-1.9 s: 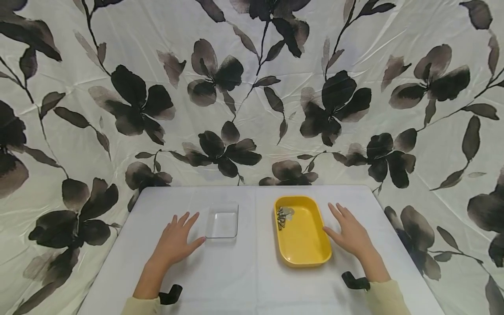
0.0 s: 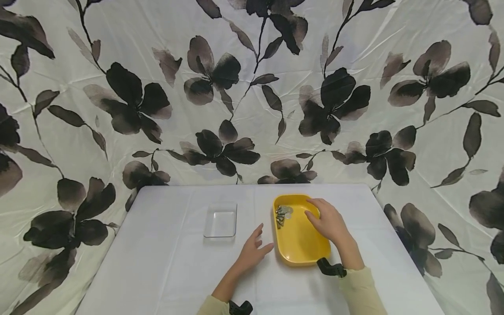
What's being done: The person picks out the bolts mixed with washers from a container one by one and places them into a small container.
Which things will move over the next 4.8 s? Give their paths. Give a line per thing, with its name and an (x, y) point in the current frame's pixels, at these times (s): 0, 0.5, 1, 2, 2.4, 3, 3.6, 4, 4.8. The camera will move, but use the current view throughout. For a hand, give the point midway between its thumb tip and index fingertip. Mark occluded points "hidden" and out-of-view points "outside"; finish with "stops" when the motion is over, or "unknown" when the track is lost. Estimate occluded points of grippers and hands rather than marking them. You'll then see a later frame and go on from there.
left hand: (261, 232) (270, 235) (272, 236) (269, 236) (271, 236) (270, 236) (270, 236) (270, 236) (261, 231)
right hand: (298, 206) (291, 207) (281, 207) (273, 216) (273, 216) (274, 215) (275, 214) (276, 214) (278, 205)

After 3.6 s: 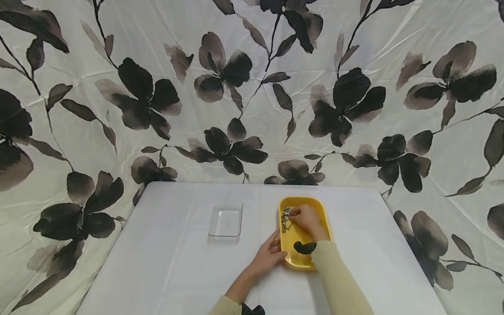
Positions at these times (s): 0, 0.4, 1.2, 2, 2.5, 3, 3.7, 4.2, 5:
thick silver bolt: hidden hidden (292, 206) (271, 197) (258, 197) (250, 201) (245, 208) (233, 215) (237, 217)
left hand: (276, 238) (276, 238) (267, 232) (214, 200) (203, 209) (206, 214) (212, 218) stops
right hand: (281, 215) (282, 216) (285, 206) (266, 199) (254, 198) (246, 203) (240, 209) (230, 216) (227, 215)

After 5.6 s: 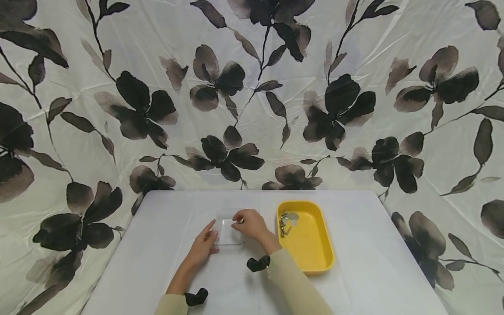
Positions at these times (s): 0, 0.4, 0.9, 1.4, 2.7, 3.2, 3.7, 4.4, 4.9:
thin silver bolt: hidden hidden hidden hidden hidden (289, 230) (288, 231) (286, 218) (271, 205)
left hand: (210, 225) (203, 220) (221, 212) (250, 218) (274, 242) (274, 242) (274, 242) (271, 237) (244, 220)
right hand: (226, 222) (242, 211) (267, 199) (283, 205) (281, 229) (284, 230) (285, 230) (282, 216) (268, 205)

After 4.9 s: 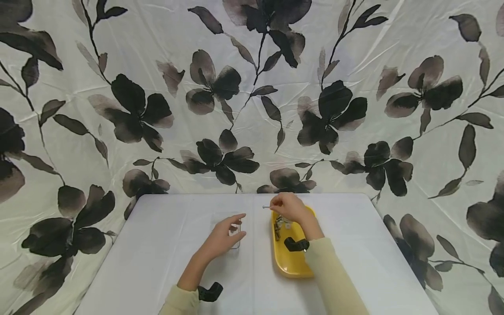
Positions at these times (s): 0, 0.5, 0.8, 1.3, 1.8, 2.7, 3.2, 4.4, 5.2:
thin silver bolt: (266, 207) (250, 202) (237, 203) (222, 206) (218, 211) (223, 217) (221, 226) (219, 244) (219, 244)
left hand: (240, 223) (207, 220) (197, 222) (197, 226) (200, 228) (206, 230) (205, 231) (205, 218) (243, 220)
right hand: (264, 208) (245, 201) (237, 199) (227, 202) (224, 210) (225, 218) (224, 221) (241, 210) (270, 210)

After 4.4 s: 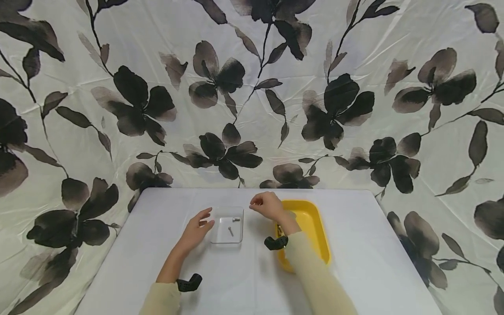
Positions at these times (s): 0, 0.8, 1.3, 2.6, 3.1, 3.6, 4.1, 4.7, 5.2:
short silver bolt: hidden hidden hidden hidden hidden hidden (282, 229) (284, 215) (277, 204)
left hand: (207, 213) (245, 215) (262, 227) (271, 239) (272, 239) (272, 239) (272, 238) (261, 224) (231, 211)
right hand: (243, 205) (273, 206) (277, 221) (275, 227) (275, 229) (273, 228) (275, 228) (277, 216) (271, 205)

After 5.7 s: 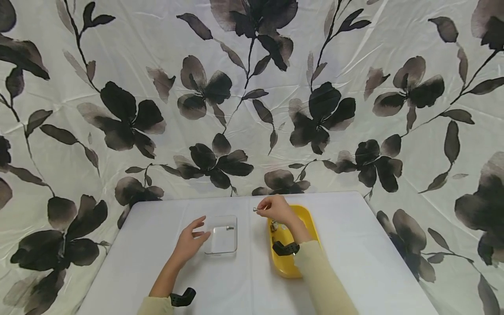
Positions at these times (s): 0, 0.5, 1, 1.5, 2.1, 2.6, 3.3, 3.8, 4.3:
short silver bolt: (256, 209) (241, 213) (232, 219) (226, 221) (220, 224) (219, 227) (229, 247) stops
left hand: (202, 223) (199, 230) (202, 233) (202, 234) (201, 234) (201, 234) (201, 234) (199, 231) (203, 223)
right hand: (251, 211) (236, 214) (227, 219) (221, 222) (215, 225) (215, 227) (218, 224) (232, 218) (248, 214)

